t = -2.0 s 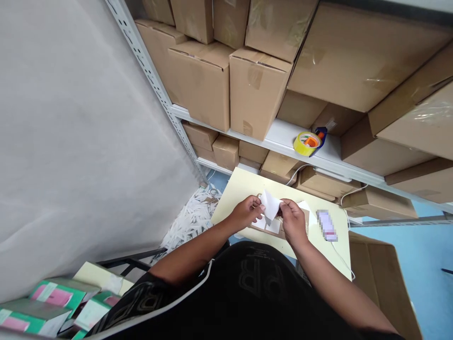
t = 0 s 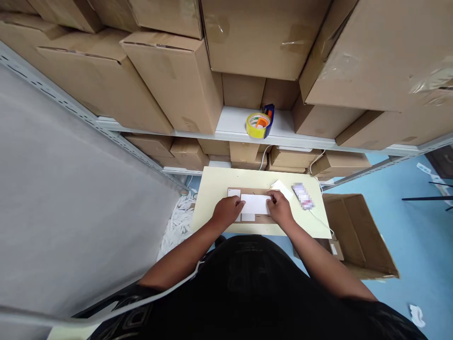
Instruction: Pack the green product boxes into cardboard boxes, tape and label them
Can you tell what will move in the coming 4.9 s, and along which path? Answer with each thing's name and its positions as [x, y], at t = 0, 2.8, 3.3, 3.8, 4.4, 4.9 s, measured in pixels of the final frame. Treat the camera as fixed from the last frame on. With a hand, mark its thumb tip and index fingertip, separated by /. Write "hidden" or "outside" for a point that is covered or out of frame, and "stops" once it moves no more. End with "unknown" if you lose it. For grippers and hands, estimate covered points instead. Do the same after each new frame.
white shipping label: [256, 204] [395, 216] [420, 247] [350, 240] [350, 240] hidden
small sealed cardboard parcel: [253, 208] [388, 221] [409, 251] [346, 241] [346, 241] hidden
left hand: [244, 202]/[240, 209] [389, 198]/[384, 193] [440, 227]/[425, 225] [386, 203]/[370, 204] [304, 198]/[298, 200] [276, 209]/[273, 212]
right hand: [269, 200]/[266, 195] outside/[433, 265] outside [432, 269]/[423, 265] [375, 212]/[364, 209] [322, 187]/[315, 188]

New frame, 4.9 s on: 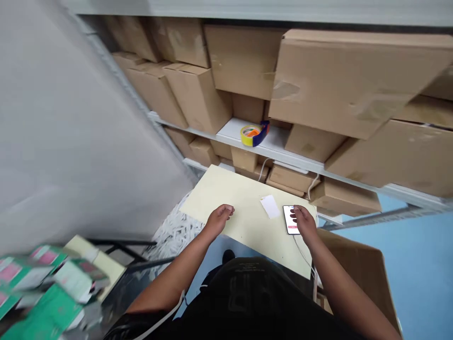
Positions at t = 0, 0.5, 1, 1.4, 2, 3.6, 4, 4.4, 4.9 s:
green product box: [74, 280] [74, 280] [74, 280] [74, 280] [73, 291] [193, 227] [212, 207] [223, 206] [220, 201]
left hand: [233, 207]/[235, 211] [192, 264]/[197, 261] outside outside outside [190, 212]/[203, 213] unknown
right hand: [296, 208]/[292, 209] [253, 213]/[252, 212] [176, 267]/[183, 258] [122, 294]/[133, 287] [86, 297]/[97, 288] [192, 252]/[209, 215] [225, 207]/[228, 206] [232, 207]/[234, 209] [227, 207]/[229, 208]

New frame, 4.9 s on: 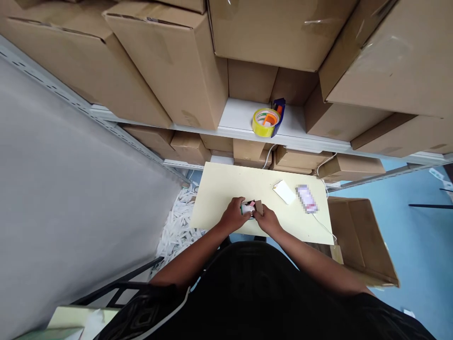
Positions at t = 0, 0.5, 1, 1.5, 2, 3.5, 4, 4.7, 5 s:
green product box: [250, 210] [251, 212] [248, 216] [244, 219] [247, 217] [253, 230] [256, 231] [260, 227] [253, 217]
pink bottle: hidden [251, 211] [249, 215] [249, 214] [254, 209] [261, 193] [264, 194] [277, 200] [284, 198]
left hand: [249, 214]/[246, 199] [245, 212]/[244, 203] [243, 216]/[249, 205] [246, 229]/[248, 201] [249, 224]/[250, 203] [248, 205]/[255, 199] [252, 207]/[259, 200] [258, 216]/[253, 205] [247, 212]/[244, 214]
right hand: [254, 211]/[255, 210] [257, 214]/[257, 213] [256, 215]/[251, 208] [252, 218]/[249, 206] [258, 213]/[260, 200] [273, 179]/[264, 172] [271, 182]/[271, 171] [290, 178]/[287, 170] [300, 184]/[301, 174]

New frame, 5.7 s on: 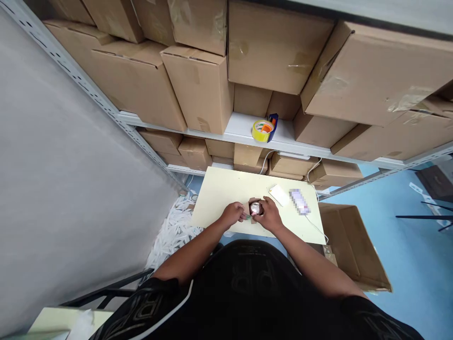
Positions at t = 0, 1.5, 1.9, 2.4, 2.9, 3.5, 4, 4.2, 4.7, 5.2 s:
green product box: [252, 212] [254, 206] [252, 207] [221, 175] stops
tape dispenser with yellow roll: [265, 128] [265, 128] [265, 128] [265, 128] [269, 145] [273, 166] [268, 215] [271, 216] [275, 217] [275, 217]
left hand: [246, 207]/[245, 210] [251, 215]/[256, 206] [245, 214]/[247, 203] [221, 184]/[219, 174] [203, 213]/[205, 212] [205, 223]/[208, 220] [228, 242]/[229, 236] [239, 256]/[238, 248] [222, 319]/[219, 306] outside
right hand: [254, 215]/[257, 202] [258, 210]/[260, 204] [250, 215]/[252, 204] [220, 185]/[226, 174] unknown

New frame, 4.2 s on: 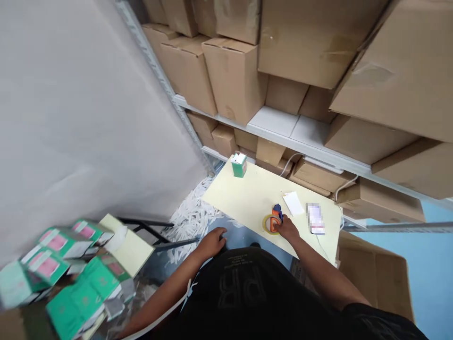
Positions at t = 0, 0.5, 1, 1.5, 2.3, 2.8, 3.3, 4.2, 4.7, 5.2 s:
foldable cardboard box with old labels: hidden outside outside outside outside hidden hidden [208, 221] [227, 193] [240, 192]
left hand: [225, 239]/[228, 232] [190, 279]/[193, 269] outside outside outside unknown

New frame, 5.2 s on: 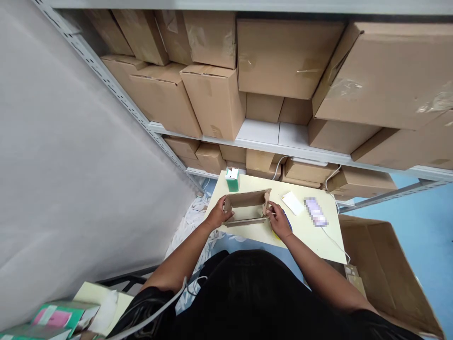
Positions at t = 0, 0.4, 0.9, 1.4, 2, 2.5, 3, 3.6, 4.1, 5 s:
tape dispenser with yellow roll: [285, 225] [285, 225] [285, 225] [285, 225] [285, 225] [285, 225] [285, 225] [282, 217] [238, 208] [252, 209]
foldable cardboard box with old labels: [247, 208] [243, 203] [238, 201] [242, 204] [241, 207] [241, 208] [241, 214] [243, 210] [231, 216] [248, 218]
left hand: [234, 212]/[229, 195] [222, 198]/[227, 191] [225, 199]/[229, 191] [229, 201]/[231, 199] [228, 200]/[227, 194] [228, 201]/[228, 193] [230, 209]/[233, 203] [237, 216]/[241, 217] [232, 202]/[236, 208] [237, 212]/[239, 215]
right hand: [268, 210]/[267, 202] [265, 206]/[262, 199] [260, 221]/[262, 205] [259, 209]/[268, 202] [263, 208]/[264, 205] [262, 207]/[264, 201] [272, 216]/[272, 211] [286, 219]/[288, 215] [249, 215]/[245, 202] [264, 216]/[258, 202]

